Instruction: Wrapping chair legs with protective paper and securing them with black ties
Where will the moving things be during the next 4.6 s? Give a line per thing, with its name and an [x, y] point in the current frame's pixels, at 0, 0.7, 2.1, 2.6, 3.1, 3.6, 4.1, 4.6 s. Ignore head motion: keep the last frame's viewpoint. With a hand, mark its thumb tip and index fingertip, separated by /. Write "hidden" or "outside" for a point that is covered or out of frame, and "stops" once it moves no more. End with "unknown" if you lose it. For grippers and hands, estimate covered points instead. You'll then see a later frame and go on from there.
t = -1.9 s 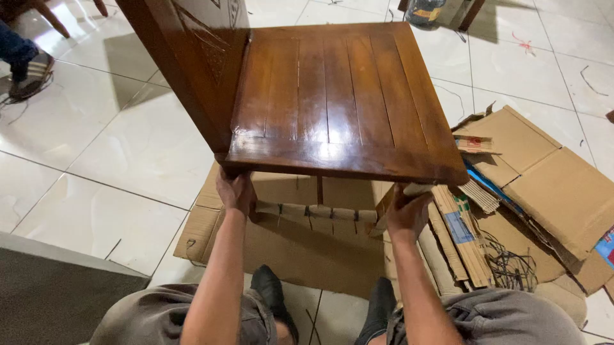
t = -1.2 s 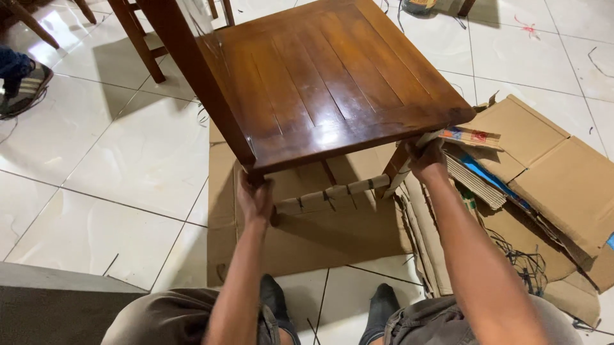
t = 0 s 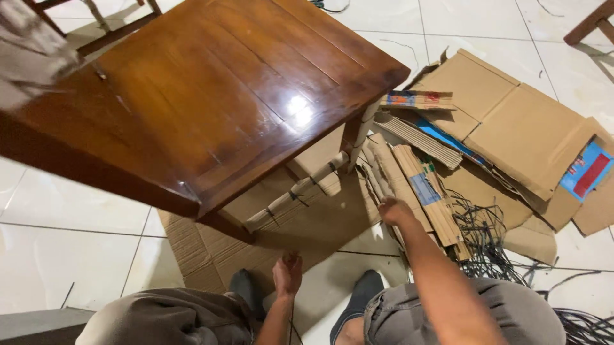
curled cardboard strip with blue label: [427, 195] [427, 195] [414, 186] [422, 193] [396, 178] [313, 232] [233, 246] [227, 231]
left hand: [294, 255]/[298, 253] [325, 241]/[324, 237] [320, 252]/[320, 245] [313, 260]/[313, 252] [323, 257]/[322, 244] [316, 256]/[291, 233] [249, 251]/[216, 249] [243, 244]/[208, 216]
right hand: [385, 206]/[387, 207] [409, 216]/[414, 206] [421, 218]/[423, 215] [416, 229]/[426, 230] [407, 226]/[399, 221] [320, 245]/[314, 238] [256, 257]/[258, 248] [259, 252]/[262, 237]

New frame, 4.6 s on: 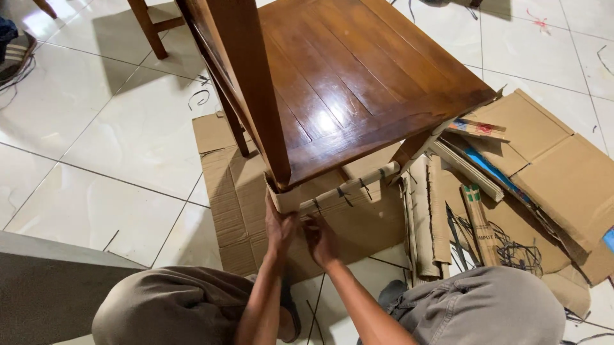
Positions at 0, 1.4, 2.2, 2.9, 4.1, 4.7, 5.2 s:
curled cardboard strip with blue label: [285, 201] [285, 199] [283, 194] [285, 197] [292, 185] stops
short black tie: [316, 321] [316, 321] [316, 321] [316, 321] [323, 258] [342, 251] [395, 257]
left hand: [297, 215]/[272, 184] [299, 199]/[287, 181] [290, 197]/[282, 178] [306, 201]/[289, 181] [314, 248]/[309, 247] [336, 257]/[338, 258] [389, 263]/[387, 250]
right hand: [303, 230]/[307, 217] [269, 206]/[291, 189] [272, 202]/[280, 195] [325, 266]/[328, 275] [335, 249]/[335, 251] [348, 249]/[348, 251] [400, 264]/[400, 261]

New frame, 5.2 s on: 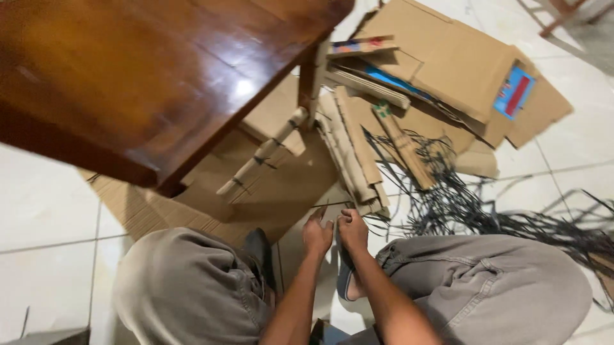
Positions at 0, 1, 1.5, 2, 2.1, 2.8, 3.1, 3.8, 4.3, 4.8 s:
short black tie: [333, 215] [352, 222] [357, 223] [357, 224] [357, 224] [369, 216] [365, 221] [369, 214] [377, 203] [372, 212]
left hand: [330, 221]/[325, 210] [347, 229]/[346, 224] [352, 230]/[351, 225] [356, 230]/[355, 225] [356, 230]/[355, 225] [365, 219]/[366, 221] [362, 218]/[364, 219] [355, 216]/[352, 214] [359, 206]/[359, 200] [366, 215]/[363, 209]
right hand: [343, 216]/[343, 212] [378, 230]/[385, 217] [378, 231]/[389, 221] [399, 239]/[400, 227] [397, 244]/[400, 231] [365, 223]/[372, 218] [356, 238]/[355, 234] [417, 201]/[413, 203] [384, 210]/[384, 213] [364, 220]/[364, 223]

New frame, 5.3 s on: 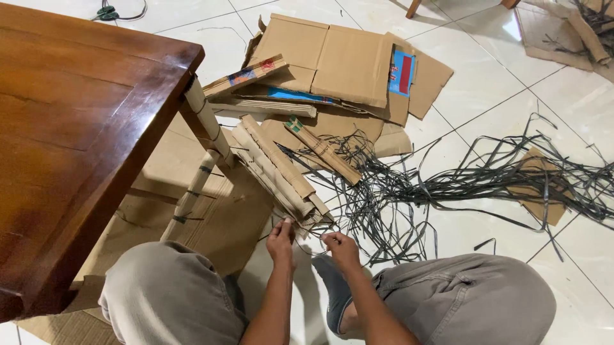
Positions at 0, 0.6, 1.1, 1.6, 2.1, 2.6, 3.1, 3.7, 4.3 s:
curled cardboard strip with blue label: [86, 291] [86, 291] [86, 291] [86, 291] outside outside outside outside outside
short black tie: [307, 235] [305, 225] [272, 241] [201, 282] [147, 291] hidden hidden hidden [56, 337]
left hand: [288, 220]/[285, 222] [296, 226]/[293, 228] [276, 240]/[275, 241] [209, 295]/[192, 297] [153, 294]/[76, 311] [132, 288]/[94, 283] [126, 299]/[91, 285] [110, 300]/[79, 279] [83, 339]/[54, 314]
right hand: [322, 239]/[323, 240] [316, 218]/[314, 207] [272, 233]/[273, 234] [210, 269]/[212, 277] [133, 302]/[140, 282] [125, 255]/[141, 255] [134, 277]/[139, 275] outside/[79, 326] outside/[99, 302]

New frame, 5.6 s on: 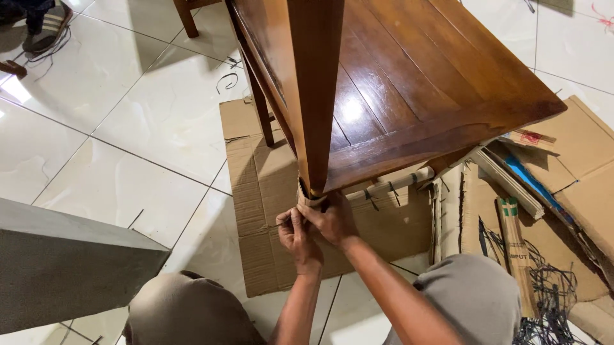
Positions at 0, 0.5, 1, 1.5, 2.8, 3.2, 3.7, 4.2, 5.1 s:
short black tie: [281, 223] [286, 231] [306, 227] [306, 228] [314, 219] [317, 222] [314, 218] [313, 218] [302, 217]
left hand: [293, 211]/[295, 212] [304, 212]/[304, 215] [309, 211]/[311, 215] [310, 211]/[312, 216] [313, 218]/[314, 217] [313, 224]/[314, 218] [316, 227]/[317, 221] [318, 230]/[317, 224] [300, 223]/[298, 221]
right hand: [296, 208]/[307, 193] [320, 210]/[327, 207] [316, 217]/[329, 208] [318, 232]/[317, 217] [328, 247]/[321, 222] [332, 244]/[325, 229] [312, 216]/[318, 214] [313, 217]/[321, 213] [315, 225]/[310, 213]

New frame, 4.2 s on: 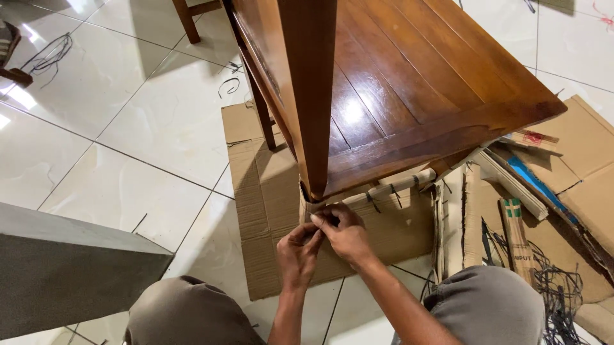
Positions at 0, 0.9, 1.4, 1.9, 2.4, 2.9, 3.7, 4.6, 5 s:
left hand: [320, 233]/[319, 227] [302, 226]/[300, 224] [302, 220]/[303, 217] [302, 218]/[307, 216] [305, 222]/[305, 217] [312, 232]/[309, 219] [308, 224]/[309, 220] [300, 210]/[298, 211] [300, 205]/[299, 208]
right hand: [315, 220]/[322, 216] [317, 228]/[312, 216] [317, 228]/[314, 219] [313, 226]/[315, 220] [315, 226]/[312, 219] [320, 231]/[318, 219] [336, 221]/[339, 213] [328, 231]/[323, 221] [329, 238]/[321, 225]

